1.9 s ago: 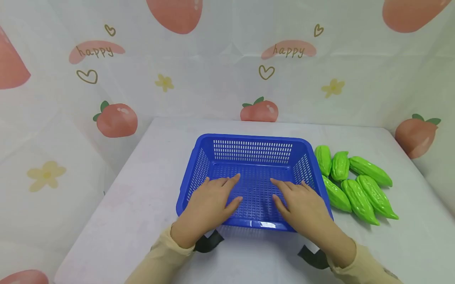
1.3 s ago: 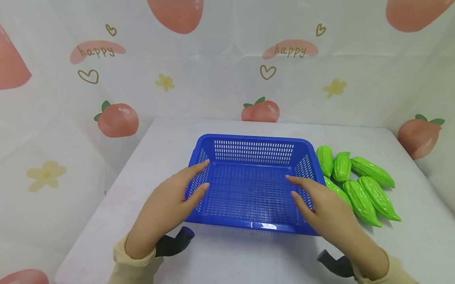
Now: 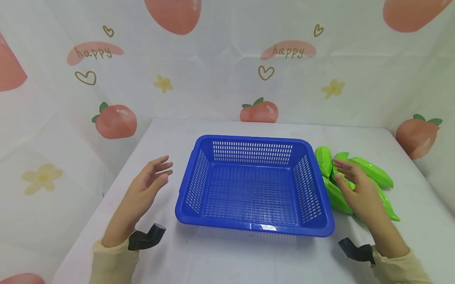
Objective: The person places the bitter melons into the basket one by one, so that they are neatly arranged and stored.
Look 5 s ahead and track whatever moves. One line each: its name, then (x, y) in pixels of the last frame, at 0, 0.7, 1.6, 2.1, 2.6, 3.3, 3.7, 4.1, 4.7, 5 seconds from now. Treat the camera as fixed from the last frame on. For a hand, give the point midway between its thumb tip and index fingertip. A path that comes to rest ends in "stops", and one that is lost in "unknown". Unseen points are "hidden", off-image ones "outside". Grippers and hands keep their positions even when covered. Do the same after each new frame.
green toy bitter melon: (337, 197) (337, 197) (333, 193) (333, 192) (333, 190) (333, 190) (333, 190) (333, 190) (342, 175) (350, 166)
left hand: (165, 166) (179, 170) (185, 173) stops
right hand: (335, 167) (330, 177) (327, 181) (326, 182) (326, 184) (327, 189) (327, 189) (328, 189) (341, 172) (349, 159)

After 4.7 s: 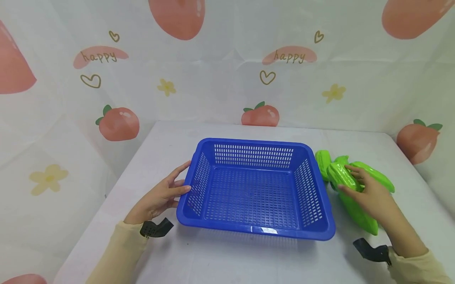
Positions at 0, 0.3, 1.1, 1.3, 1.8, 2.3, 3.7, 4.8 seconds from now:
green toy bitter melon: (342, 178) (349, 170) (295, 148) (277, 152) (248, 167) (229, 176) (213, 179) (213, 180)
right hand: (341, 176) (349, 163) (295, 136) (277, 141) (247, 156) (228, 165) (213, 168) (212, 169)

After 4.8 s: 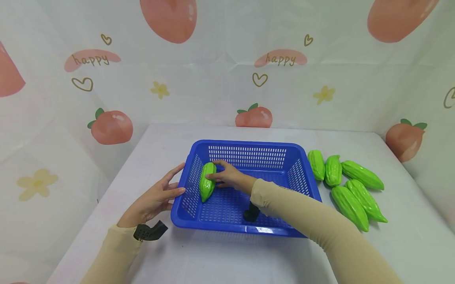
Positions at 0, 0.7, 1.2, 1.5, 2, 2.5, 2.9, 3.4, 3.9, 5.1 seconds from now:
green toy bitter melon: (350, 207) (350, 207) (350, 207) (350, 207) (350, 207) (350, 207) (350, 207) (350, 207) (350, 207) (349, 217)
right hand: (207, 170) (207, 170) (208, 170) (211, 172) (218, 163) (258, 140) (310, 130) (356, 155) (354, 177) (336, 202)

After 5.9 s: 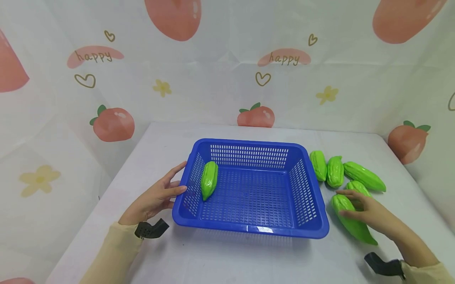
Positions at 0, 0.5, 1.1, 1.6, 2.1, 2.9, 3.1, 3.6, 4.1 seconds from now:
green toy bitter melon: (351, 219) (355, 191) (331, 170) (296, 160) (266, 152) (236, 171) (232, 177) (228, 179) (226, 178)
right hand: (337, 204) (350, 175) (333, 153) (298, 140) (264, 134) (232, 154) (228, 160) (225, 164) (223, 164)

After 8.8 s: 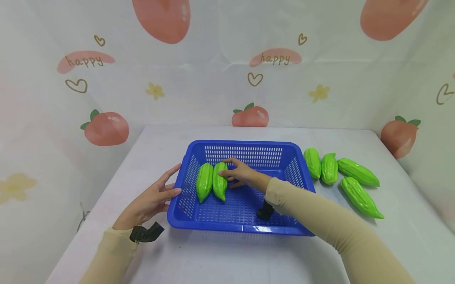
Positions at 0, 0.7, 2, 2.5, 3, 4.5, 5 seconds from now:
right hand: (218, 168) (218, 168) (219, 168) (219, 168) (221, 166) (324, 123) (352, 151)

